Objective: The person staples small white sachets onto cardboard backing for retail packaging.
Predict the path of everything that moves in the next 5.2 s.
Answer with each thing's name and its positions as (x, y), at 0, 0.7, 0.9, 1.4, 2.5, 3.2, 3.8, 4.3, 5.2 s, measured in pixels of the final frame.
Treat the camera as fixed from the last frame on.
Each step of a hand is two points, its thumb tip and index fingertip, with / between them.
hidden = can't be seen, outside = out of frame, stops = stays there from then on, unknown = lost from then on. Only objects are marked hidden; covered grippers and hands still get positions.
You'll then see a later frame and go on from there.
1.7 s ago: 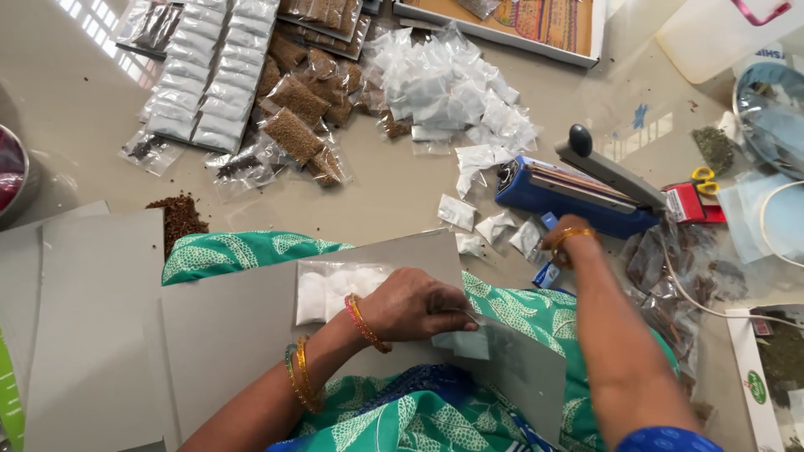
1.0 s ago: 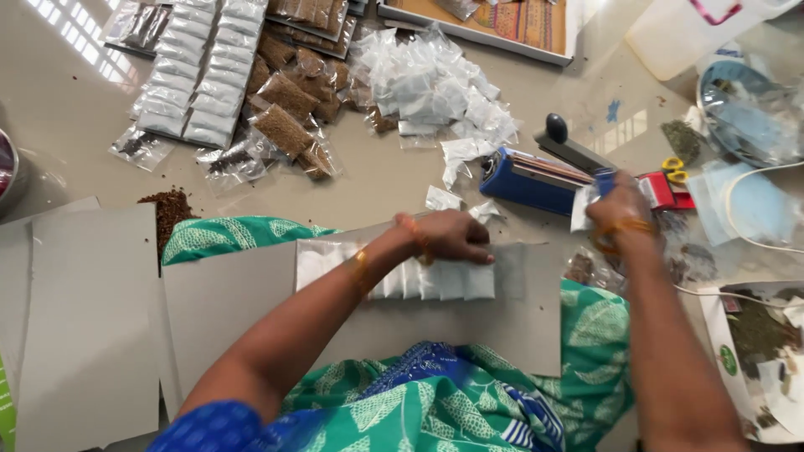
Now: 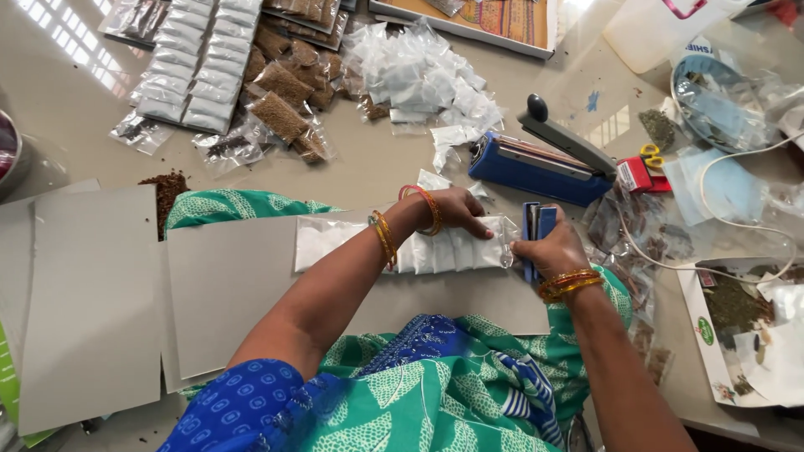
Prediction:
small blue hand stapler: (536, 232) (563, 249) (563, 254) (561, 251) (525, 261) (525, 243) (569, 250) stops
left hand: (490, 237)/(480, 224) (489, 237)/(483, 225) (493, 236)/(491, 211) (490, 239)/(515, 235) (498, 242)/(526, 239) (495, 248)/(508, 201) (474, 302)/(476, 248) (375, 277)/(375, 238) (417, 282)/(413, 254)
right hand: (512, 245)/(534, 216) (545, 266)/(551, 257) (544, 268)/(552, 253) (550, 264)/(548, 241) (522, 265)/(526, 259) (518, 235)/(524, 231) (538, 254)/(535, 240) stops

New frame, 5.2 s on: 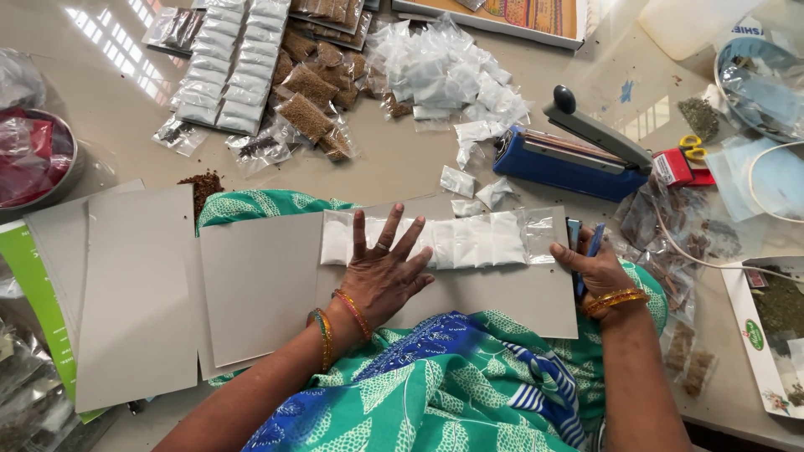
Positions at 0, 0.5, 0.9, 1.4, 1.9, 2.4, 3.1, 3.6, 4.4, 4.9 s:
small blue hand stapler: (583, 249) (638, 259) (649, 259) (571, 196) (470, 195) (516, 167) (448, 246) (433, 258) (429, 266) (429, 251)
grey cardboard backing with a row of sachets: (447, 271) (486, 289) (492, 285) (447, 258) (297, 279) (308, 268) (315, 260) stops
small white sachet: (507, 237) (541, 255) (556, 248) (498, 212) (357, 193) (353, 189) (361, 182) stops
small white sachet: hidden hidden hidden hidden hidden (484, 177) (398, 256) (387, 249) (384, 265) (375, 277)
stack of plain grey cardboard sheets: (264, 286) (264, 286) (264, 286) (269, 297) (369, 287) (375, 283) stops
left hand: (429, 279)/(425, 251) (450, 223)/(447, 214) (398, 235)/(401, 223) (343, 286)/(336, 277) (211, 333)/(193, 311) (199, 331)/(117, 309) (379, 250)/(389, 243) (363, 249)/(372, 257) (364, 276)/(375, 277) (337, 259)/(356, 256)
right hand: (555, 245)/(552, 231) (591, 290)/(602, 258) (612, 270)/(630, 268) (550, 209)/(554, 195) (466, 212)/(476, 193) (491, 181)/(507, 173) (418, 254)/(427, 233) (403, 264)/(429, 239) (405, 276)/(415, 254) (400, 274)/(405, 246)

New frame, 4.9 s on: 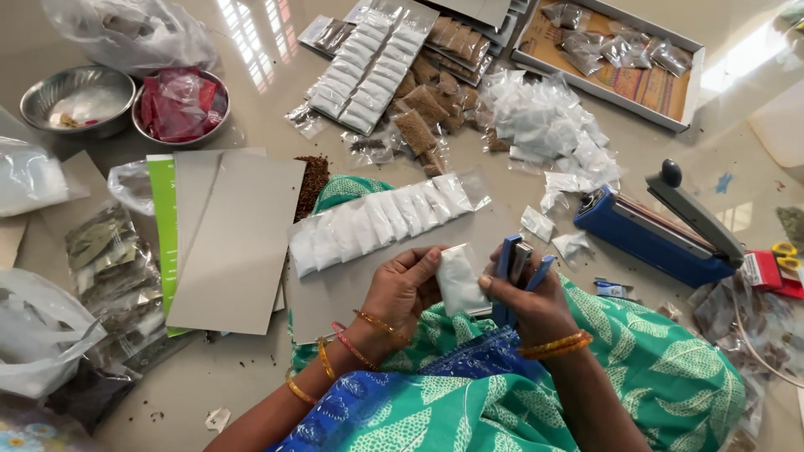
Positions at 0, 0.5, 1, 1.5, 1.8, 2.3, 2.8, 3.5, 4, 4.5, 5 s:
small blue hand stapler: (518, 270) (500, 267) (390, 256) (403, 267) (400, 265) (396, 268) (394, 259) (422, 271) (427, 323) (445, 332) (443, 327)
grey cardboard backing with a row of sachets: (400, 251) (400, 251) (411, 243) (410, 241) (430, 241) (432, 240) (430, 236) (426, 242) (431, 237) (427, 243) (426, 244)
small white sachet: (452, 195) (452, 195) (460, 188) (459, 185) (481, 190) (480, 189) (480, 187) (474, 191) (471, 190) (467, 203) (465, 204)
small white sachet: (461, 280) (447, 273) (353, 291) (360, 290) (356, 286) (353, 289) (352, 288) (347, 290) (366, 278) (374, 276) (373, 276)
left hand: (433, 254)/(448, 256) (373, 251)/(376, 245) (313, 305)/(303, 293) (319, 289)/(312, 281) (329, 265)/(343, 270) (352, 269)/(356, 269) (355, 268)/(357, 270) (348, 268)/(348, 266) (363, 255)/(362, 255) stops
right hand: (486, 283)/(494, 259) (467, 269)/(479, 253) (365, 278)/(375, 267) (377, 275)/(388, 268) (372, 274)/(381, 271) (368, 278)/(378, 266) (367, 274)/(387, 260) (392, 287)/(409, 269) (417, 308)/(408, 326) (438, 305)/(428, 328) (436, 297)/(421, 319)

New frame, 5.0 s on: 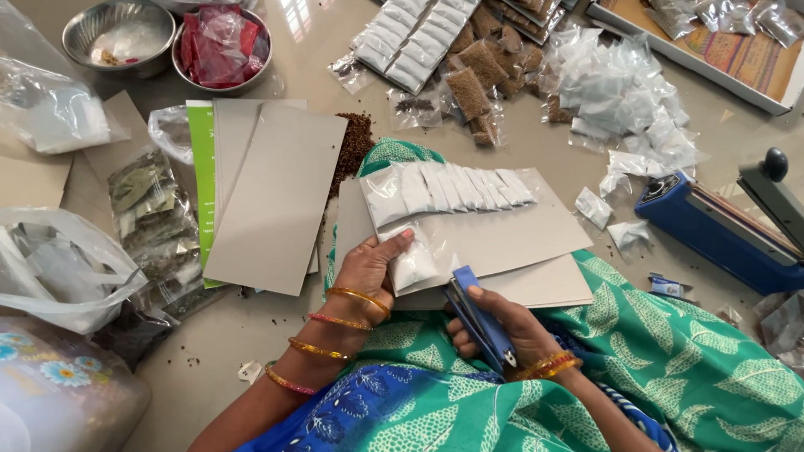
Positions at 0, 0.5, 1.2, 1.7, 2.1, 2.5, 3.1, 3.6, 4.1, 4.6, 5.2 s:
small blue hand stapler: (481, 320) (480, 320) (471, 291) (448, 286) (444, 275) (435, 277) (448, 300) (442, 299) (484, 301) (575, 227) (568, 194)
grey cardboard backing with a row of sachets: (470, 227) (469, 231) (475, 228) (481, 212) (474, 211) (467, 211) (450, 205) (450, 202) (428, 214) (424, 222) (437, 213)
small white sachet: (516, 187) (516, 192) (520, 183) (527, 156) (514, 153) (504, 150) (487, 140) (486, 137) (479, 150) (480, 155) (485, 161)
small white sachet: (411, 257) (413, 260) (422, 269) (415, 277) (412, 274) (403, 278) (394, 272) (386, 261) (354, 267) (340, 276) (374, 260)
small white sachet: (593, 207) (593, 207) (593, 207) (593, 207) (593, 207) (593, 207) (593, 207) (593, 207) (593, 207) (585, 212) (530, 188)
left hand: (406, 232)/(404, 230) (408, 234)/(409, 231) (416, 244)/(418, 241) (413, 255)/(414, 251) (422, 254)/(425, 252) (416, 253)/(412, 244) (390, 242)/(398, 243) (418, 267)/(423, 268) (374, 261)/(370, 249) (340, 261)/(348, 254) (388, 273)/(384, 258)
right hand: (478, 288)/(458, 309) (475, 288)/(460, 317) (462, 263)/(452, 283) (441, 264)/(436, 282) (439, 260)/(439, 272) (425, 265)/(425, 270) (438, 276)/(433, 292) (430, 278)/(431, 293) (477, 309)/(461, 293) (576, 243)/(583, 227) (539, 206)/(547, 190)

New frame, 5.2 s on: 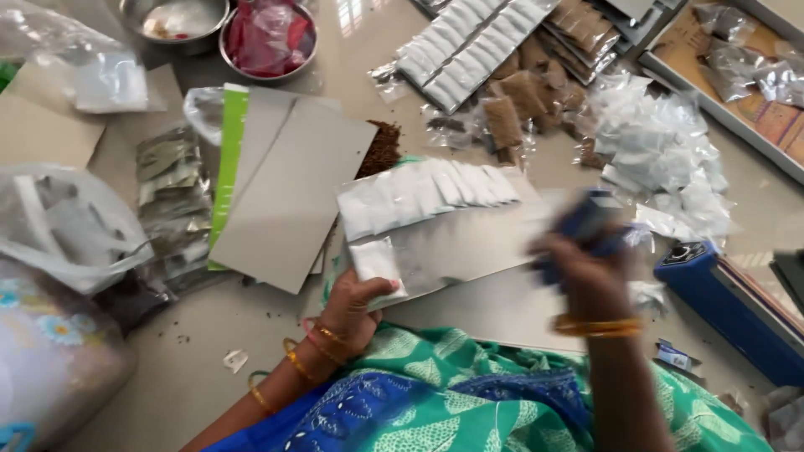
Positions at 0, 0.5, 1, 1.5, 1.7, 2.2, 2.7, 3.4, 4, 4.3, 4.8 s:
small blue hand stapler: (580, 232) (450, 254) (455, 243) (482, 335) (469, 324) (465, 311) (436, 283) (440, 306) (433, 296) (427, 282) (450, 315)
small white sachet: (501, 186) (486, 180) (493, 176) (487, 179) (490, 176) (490, 183) (492, 183) (485, 174) (492, 169) (497, 172) (507, 180)
small white sachet: (377, 267) (365, 268) (367, 269) (366, 265) (367, 264) (370, 268) (367, 273) (361, 271) (353, 269) (356, 268) (368, 268)
small white sachet: (543, 220) (400, 269) (403, 268) (404, 268) (406, 265) (406, 270) (402, 274) (396, 269) (391, 270) (393, 270) (394, 255)
left hand: (388, 282)/(387, 267) (392, 261)/(392, 253) (396, 261)/(393, 253) (396, 258)/(393, 247) (395, 256)/(394, 248) (399, 261)/(397, 253) (398, 265)/(396, 257) (391, 264)/(388, 254) (387, 263)/(382, 254) (382, 266)/(377, 255) (413, 301)/(428, 266)
right hand: (549, 240)/(559, 225) (417, 255)/(425, 257) (426, 253)/(440, 250) (466, 314)/(458, 312) (453, 304)/(448, 322) (460, 288)/(444, 300) (431, 261)/(432, 267) (435, 282)/(431, 294) (427, 281)/(432, 310) (426, 279)/(440, 315) (443, 284)/(442, 297)

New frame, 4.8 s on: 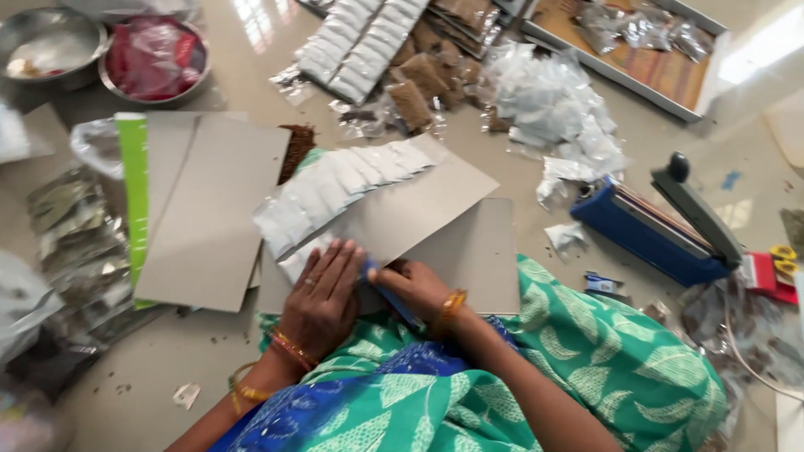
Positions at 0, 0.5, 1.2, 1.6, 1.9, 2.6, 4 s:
small blue hand stapler: (392, 295) (604, 235) (605, 211) (400, 225) (410, 222) (428, 229) (405, 251)
small white sachet: (415, 154) (420, 157) (408, 175) (401, 168) (391, 164) (397, 162) (401, 170)
small white sachet: (565, 235) (565, 235) (583, 213) (365, 253) (368, 244) (366, 250) (350, 235)
left hand: (349, 288)/(357, 251) (336, 289)/(356, 256) (344, 294)/(352, 270) (351, 297)/(344, 276) (347, 291)/(358, 256) (355, 289)/(363, 256) (357, 274)/(366, 231)
right hand: (379, 266)/(383, 280) (582, 234)/(584, 244) (582, 220)/(621, 197) (381, 246)/(394, 206) (383, 238)/(401, 202) (403, 236)/(420, 205) (409, 254)/(394, 239)

